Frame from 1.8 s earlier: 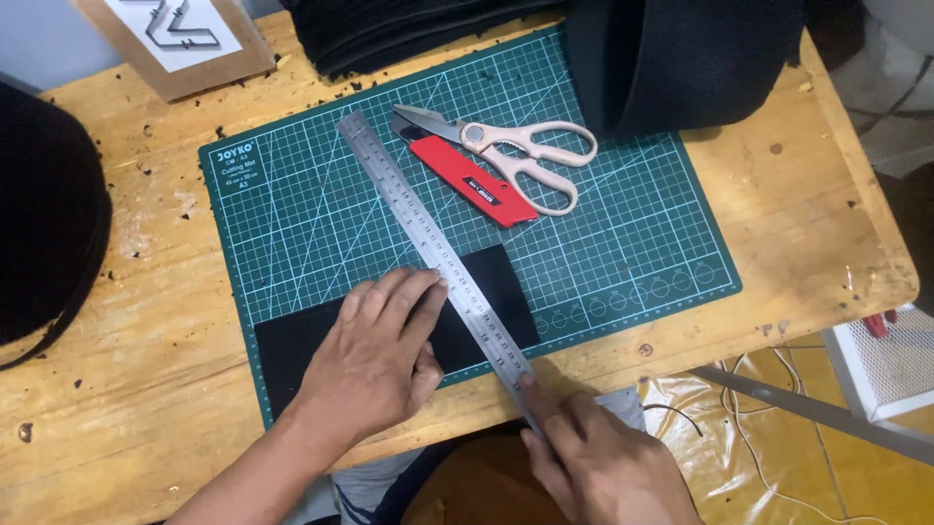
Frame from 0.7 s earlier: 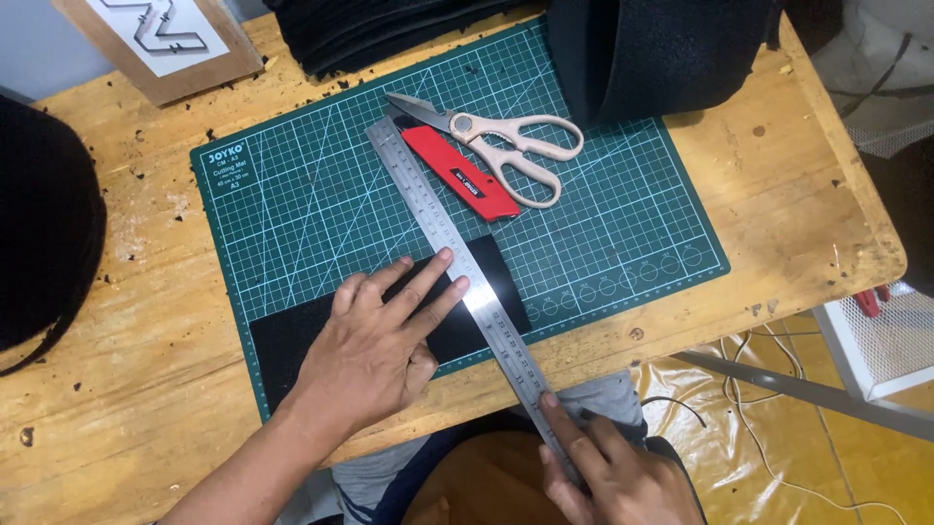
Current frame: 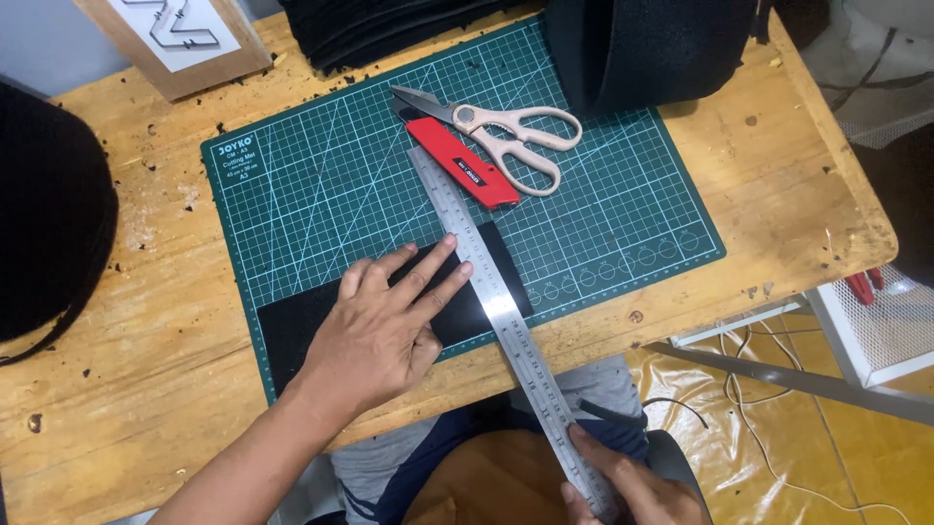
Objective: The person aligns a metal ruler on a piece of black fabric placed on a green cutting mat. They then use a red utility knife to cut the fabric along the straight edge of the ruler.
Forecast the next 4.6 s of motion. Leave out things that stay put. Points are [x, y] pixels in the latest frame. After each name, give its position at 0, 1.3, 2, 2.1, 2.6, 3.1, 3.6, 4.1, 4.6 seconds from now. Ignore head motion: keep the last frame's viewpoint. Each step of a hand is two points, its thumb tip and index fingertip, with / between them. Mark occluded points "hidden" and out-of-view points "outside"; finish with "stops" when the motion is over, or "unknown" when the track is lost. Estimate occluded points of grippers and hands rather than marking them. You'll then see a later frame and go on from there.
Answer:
metal ruler: [505, 321] [538, 268] [485, 282] [485, 281] [491, 284] [492, 279] [494, 284] [495, 271] [496, 267]
right hand: [574, 479]/[572, 429] [608, 434]/[596, 377] [528, 448]/[534, 394] [530, 449]/[534, 393] [528, 446]/[536, 390] [521, 444]/[552, 375] [482, 379]/[481, 318] [489, 355]/[486, 300] [492, 348]/[489, 297]

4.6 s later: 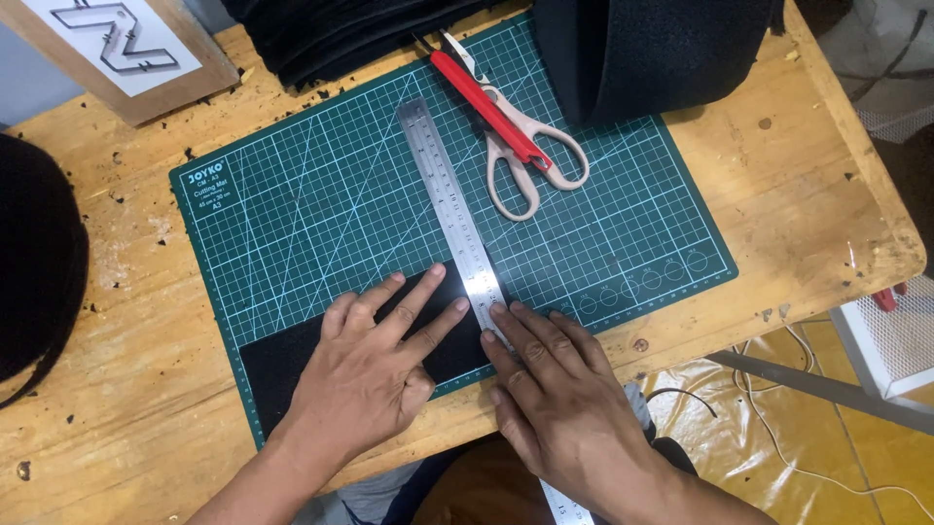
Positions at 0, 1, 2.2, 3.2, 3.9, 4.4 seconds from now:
left hand: [416, 370]/[461, 307] [487, 318]/[469, 314] [481, 310]/[476, 277] [486, 315]/[477, 277] [488, 315]/[479, 277] [495, 323]/[476, 279]
right hand: [486, 393]/[481, 337] [485, 388]/[484, 334] [545, 440]/[549, 445] [548, 429]/[550, 443] stops

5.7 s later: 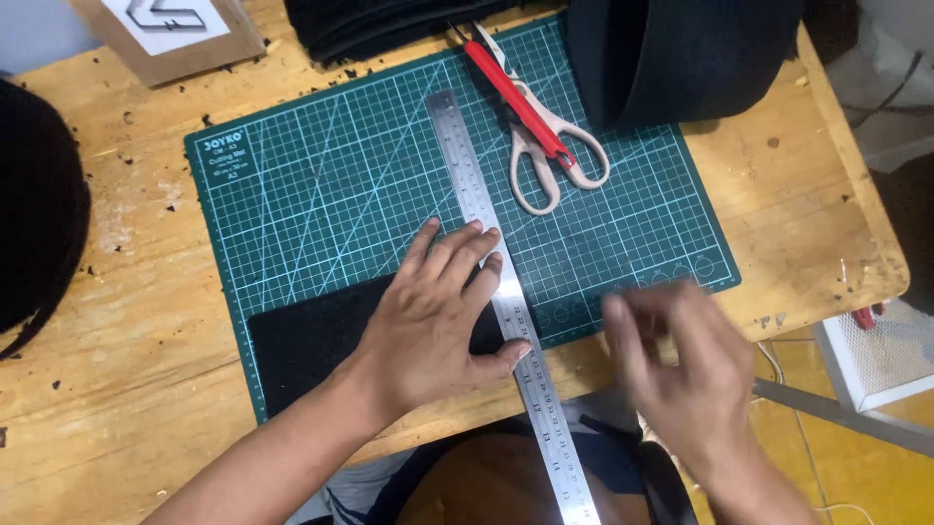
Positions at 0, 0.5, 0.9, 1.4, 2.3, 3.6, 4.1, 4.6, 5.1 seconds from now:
red utility knife: [517, 99] [507, 100] [576, 120] [639, 316] [568, 332] [539, 324] [536, 323] [538, 326] [542, 334]
left hand: [529, 351]/[495, 271] [523, 352]/[496, 259] [526, 354]/[499, 250] [529, 354]/[498, 254] stops
right hand: [614, 307]/[622, 320] [518, 129]/[538, 111] [590, 175]/[588, 125] [642, 375]/[658, 352] [567, 401]/[587, 335] [540, 390]/[552, 326] [537, 388]/[545, 326] [537, 398]/[541, 328] [543, 419]/[549, 346]

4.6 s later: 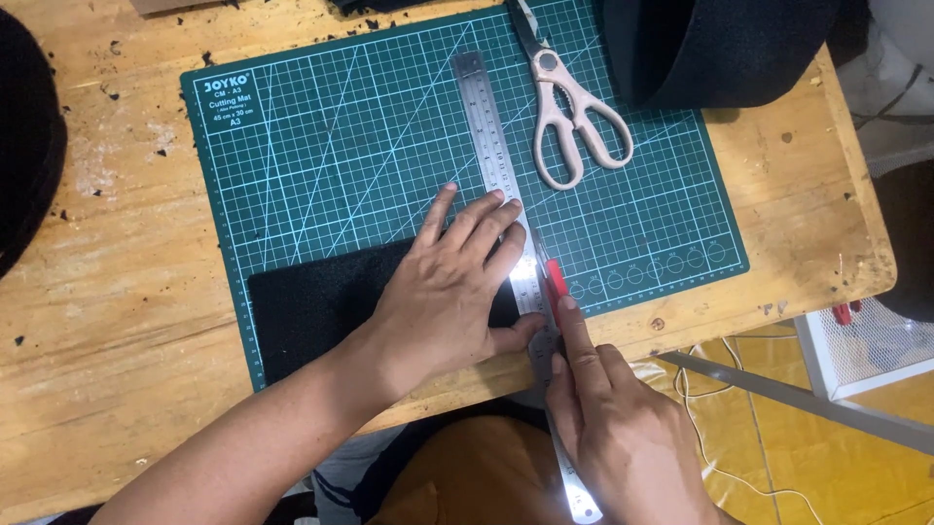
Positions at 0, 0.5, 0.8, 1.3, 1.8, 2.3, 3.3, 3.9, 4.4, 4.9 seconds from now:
red utility knife: [559, 299] [562, 308] [569, 328] [581, 367] [589, 393] [576, 322] [572, 328] [582, 373] [615, 381] [571, 326]
right hand: [556, 371]/[566, 300] [560, 392]/[572, 318] [566, 406]/[575, 337] [579, 447]/[588, 382] [591, 465]/[598, 407] [579, 401]/[592, 328] [575, 410]/[582, 334] [580, 459]/[589, 389] [621, 450]/[638, 377] [581, 397]/[588, 326]

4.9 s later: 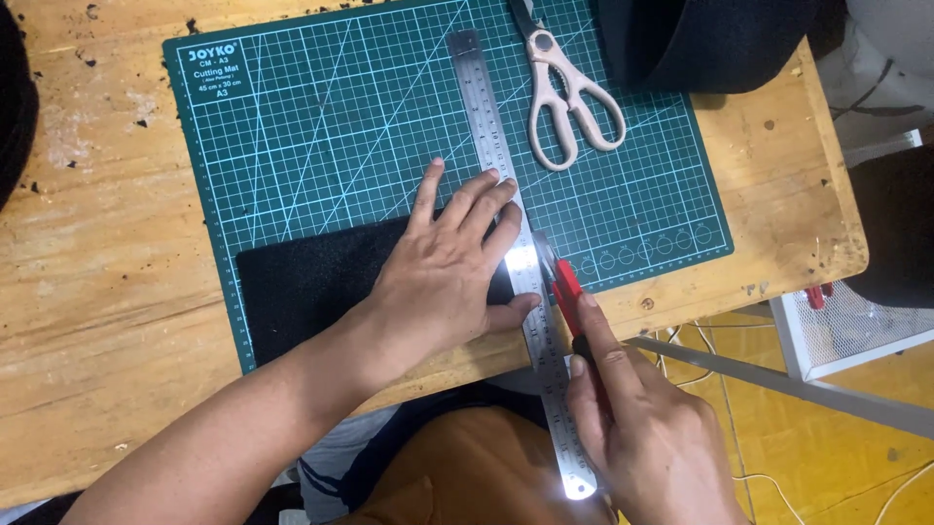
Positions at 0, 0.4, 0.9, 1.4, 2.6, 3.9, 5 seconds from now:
red utility knife: [569, 300] [569, 300] [572, 299] [568, 301] [592, 374] [566, 270] [565, 302]
right hand: [579, 370]/[586, 300] [578, 369]/[584, 300] [583, 369]/[590, 298] [578, 374]/[580, 302] [602, 454]/[606, 384] [568, 334]/[580, 266] [568, 379]/[571, 307]

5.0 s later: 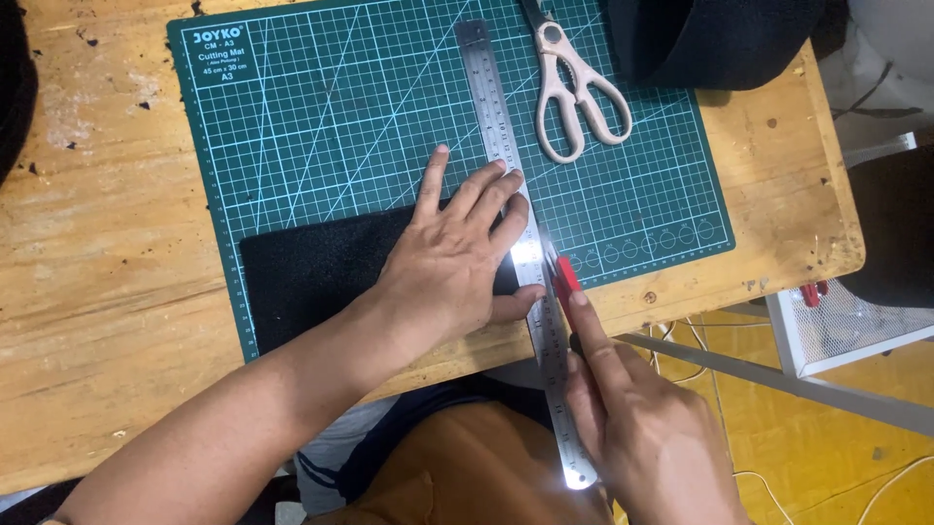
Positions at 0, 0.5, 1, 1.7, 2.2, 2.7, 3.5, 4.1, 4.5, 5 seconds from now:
metal ruler: [527, 249] [528, 252] [525, 250] [526, 249] [527, 250] [525, 248] [527, 250] [499, 243] [493, 233] [484, 227]
red utility knife: [571, 292] [575, 256] [562, 253] [571, 296] [572, 251] [560, 258] [679, 264] [709, 201] stops
thin black fabric strip: hidden hidden hidden hidden hidden hidden [550, 242] [550, 242] [566, 213] [549, 169]
left hand: [555, 293]/[525, 198] [553, 293]/[525, 197] [553, 291]/[528, 199] [555, 292]/[526, 201] [552, 291]/[526, 200] [550, 289]/[525, 204] [540, 291]/[524, 197] [498, 260]/[474, 179] [480, 252]/[464, 189] [460, 200]/[455, 195]
right hand: [573, 368]/[577, 296] [572, 325]/[586, 248] [562, 321]/[569, 250] [575, 373]/[580, 303] [568, 320]/[581, 248] [558, 328]/[567, 252] [668, 340]/[701, 267] [570, 259]/[609, 197] [569, 226]/[571, 211] [558, 189]/[567, 190]

